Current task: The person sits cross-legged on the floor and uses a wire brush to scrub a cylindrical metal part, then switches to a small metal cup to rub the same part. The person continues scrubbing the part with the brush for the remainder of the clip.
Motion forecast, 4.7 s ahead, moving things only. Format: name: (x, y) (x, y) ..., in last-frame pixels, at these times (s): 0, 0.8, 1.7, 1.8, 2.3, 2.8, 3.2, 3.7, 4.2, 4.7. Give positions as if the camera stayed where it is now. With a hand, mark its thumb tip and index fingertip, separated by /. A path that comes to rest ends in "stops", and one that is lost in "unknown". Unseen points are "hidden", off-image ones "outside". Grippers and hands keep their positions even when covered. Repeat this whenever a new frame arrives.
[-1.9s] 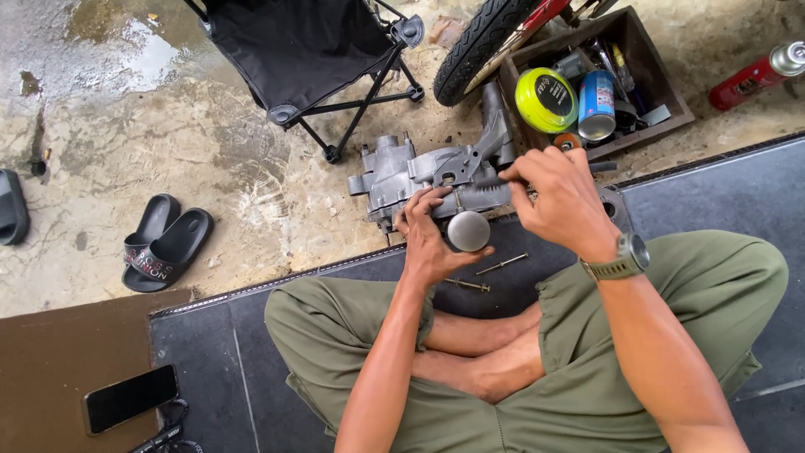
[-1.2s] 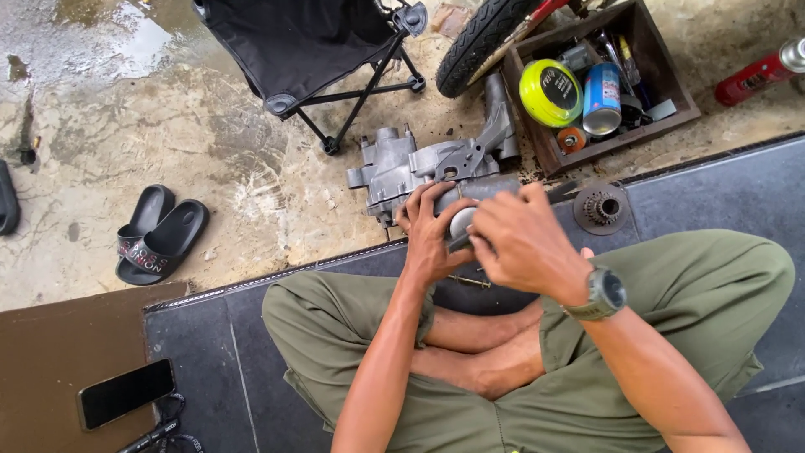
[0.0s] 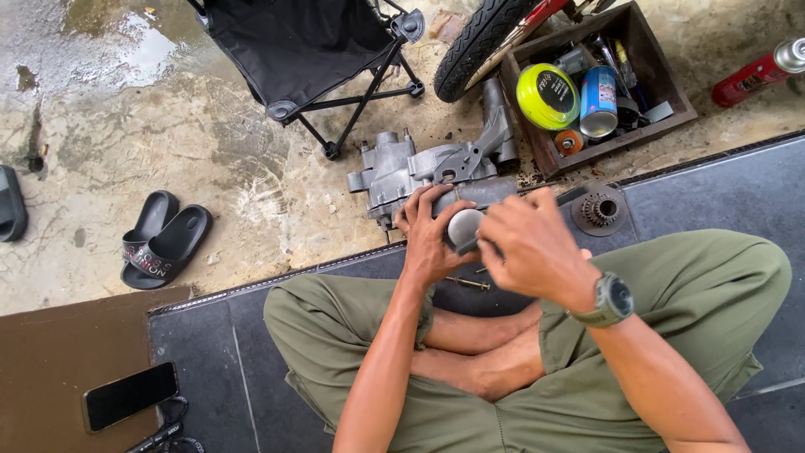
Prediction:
black-handled wire brush: (516, 221) (528, 211) (523, 213) (503, 227) (507, 222) (506, 224) (517, 215) (515, 214) (521, 204) (515, 197)
right hand: (481, 245)/(490, 241) (475, 231)/(501, 229) (470, 237)/(497, 230) (456, 258)/(480, 244) (458, 254)/(483, 240) (458, 255)/(481, 242) (463, 243)/(490, 233) (463, 242)/(487, 233) (462, 231)/(495, 224) (457, 222)/(490, 219)

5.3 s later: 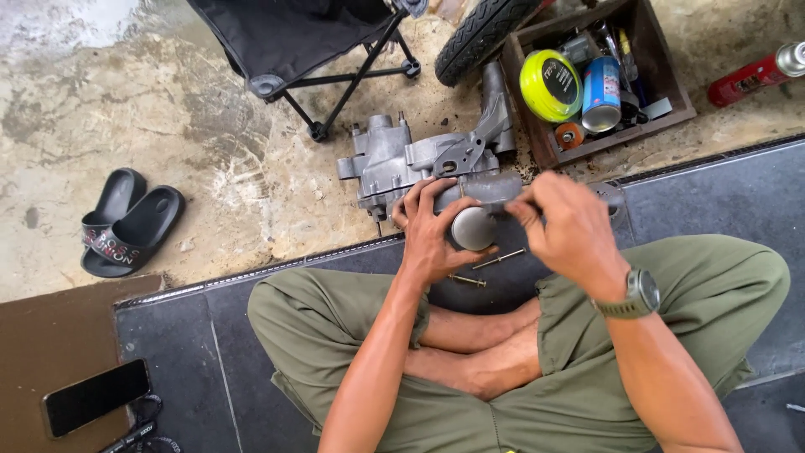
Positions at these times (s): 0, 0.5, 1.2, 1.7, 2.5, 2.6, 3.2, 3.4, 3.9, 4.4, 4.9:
black-handled wire brush: (522, 208) (504, 247) (510, 243) (495, 240) (488, 254) (476, 239) (490, 254) (477, 235) (498, 260) (461, 213) (473, 245)
right hand: (508, 206)/(522, 210) (513, 258)/(508, 259) (508, 253)/(513, 241) (492, 246)/(497, 246) (489, 265)/(491, 264) (476, 251)/(478, 250) (494, 269)/(493, 266) (482, 244)/(481, 244) (508, 277)/(501, 263) (469, 223)/(464, 221) (478, 259)/(476, 262)

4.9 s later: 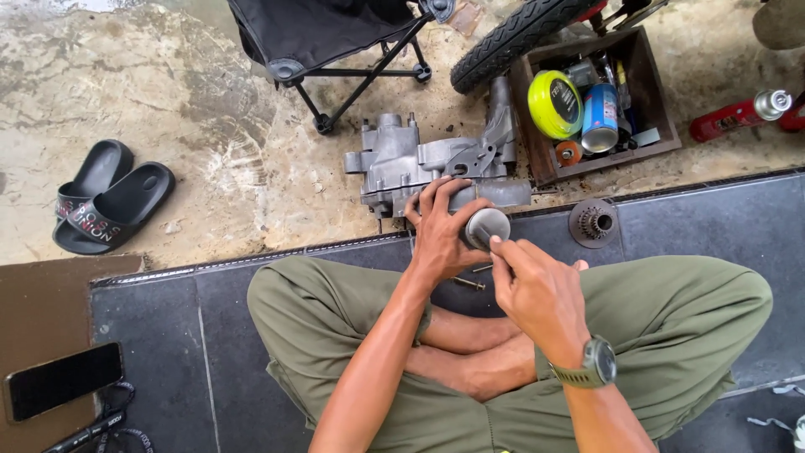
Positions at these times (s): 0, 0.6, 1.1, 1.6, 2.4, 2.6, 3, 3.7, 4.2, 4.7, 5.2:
black-handled wire brush: (491, 243) (510, 266) (492, 229) (489, 236) (487, 230) (485, 214) (510, 251) (517, 252) (521, 226) (507, 212) (516, 260)
right hand: (495, 257)/(492, 259) (520, 280)/(513, 266) (493, 240)/(491, 239) (493, 247)/(490, 245) (490, 240)/(485, 238) (491, 229)/(488, 226) (511, 260)/(509, 255) (519, 264)/(518, 260) (522, 237)/(521, 231) (514, 219)/(509, 217) (518, 271)/(516, 266)

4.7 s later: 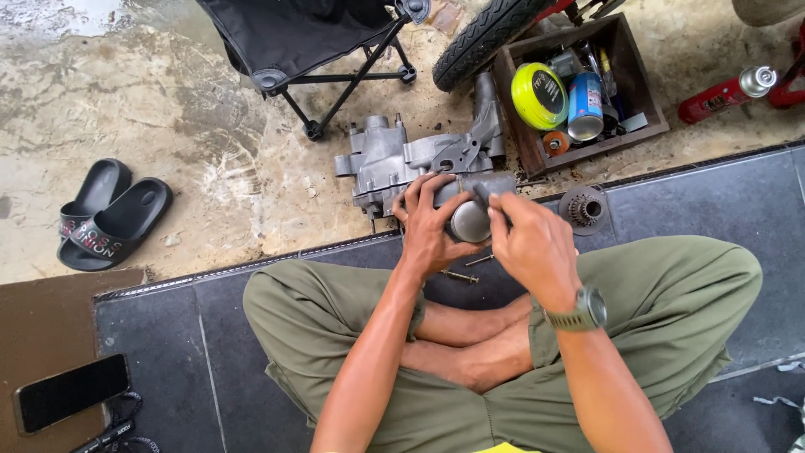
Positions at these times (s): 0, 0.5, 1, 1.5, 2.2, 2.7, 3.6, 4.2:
black-handled wire brush: (489, 201) (500, 248) (501, 207) (497, 205) (496, 214) (505, 252) (494, 245) (502, 248)
right hand: (496, 208)/(491, 207) (502, 259)/(501, 254) (504, 210)/(502, 205) (501, 214)/(499, 208) (495, 222)/(496, 219) (508, 265)/(507, 259) (497, 252)/(497, 249) (506, 261)/(505, 261)

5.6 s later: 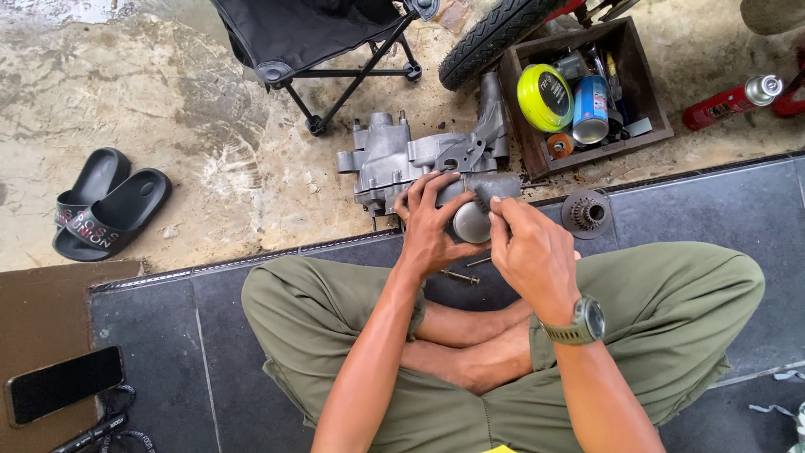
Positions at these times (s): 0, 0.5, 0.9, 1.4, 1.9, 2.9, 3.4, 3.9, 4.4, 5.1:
black-handled wire brush: (492, 205) (499, 232) (491, 211) (499, 228) (504, 230) (508, 243) (489, 200) (505, 244) (490, 213) (488, 206)
right hand: (495, 213)/(492, 212) (499, 241)/(499, 242) (496, 217)/(492, 217) (499, 236)/(497, 239) (505, 238)/(503, 237) (510, 257)/(507, 253) (494, 208)/(489, 206) (507, 259)/(506, 254) (493, 224)/(491, 220) (489, 215)/(487, 213)

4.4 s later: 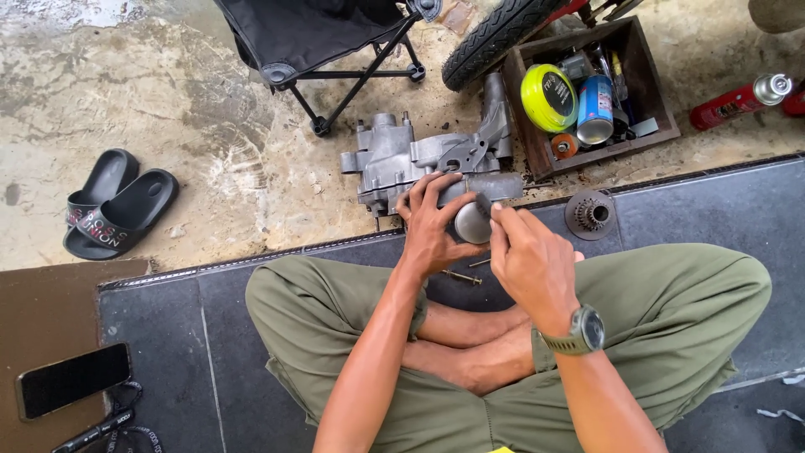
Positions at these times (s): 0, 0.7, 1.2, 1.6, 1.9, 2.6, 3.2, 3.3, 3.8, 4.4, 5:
black-handled wire brush: (492, 213) (490, 206) (499, 224) (495, 217) (498, 236) (494, 249) (479, 227) (486, 238) (470, 215) (477, 224) (477, 237)
right hand: (494, 224)/(493, 220) (491, 215)/(489, 213) (499, 235)/(499, 236) (495, 226)/(496, 226) (500, 247)/(499, 247) (497, 263)/(497, 262) (482, 239)/(480, 239) (489, 251)/(488, 254) (477, 223)/(475, 224) (480, 235)/(480, 236) (482, 249)/(480, 248)

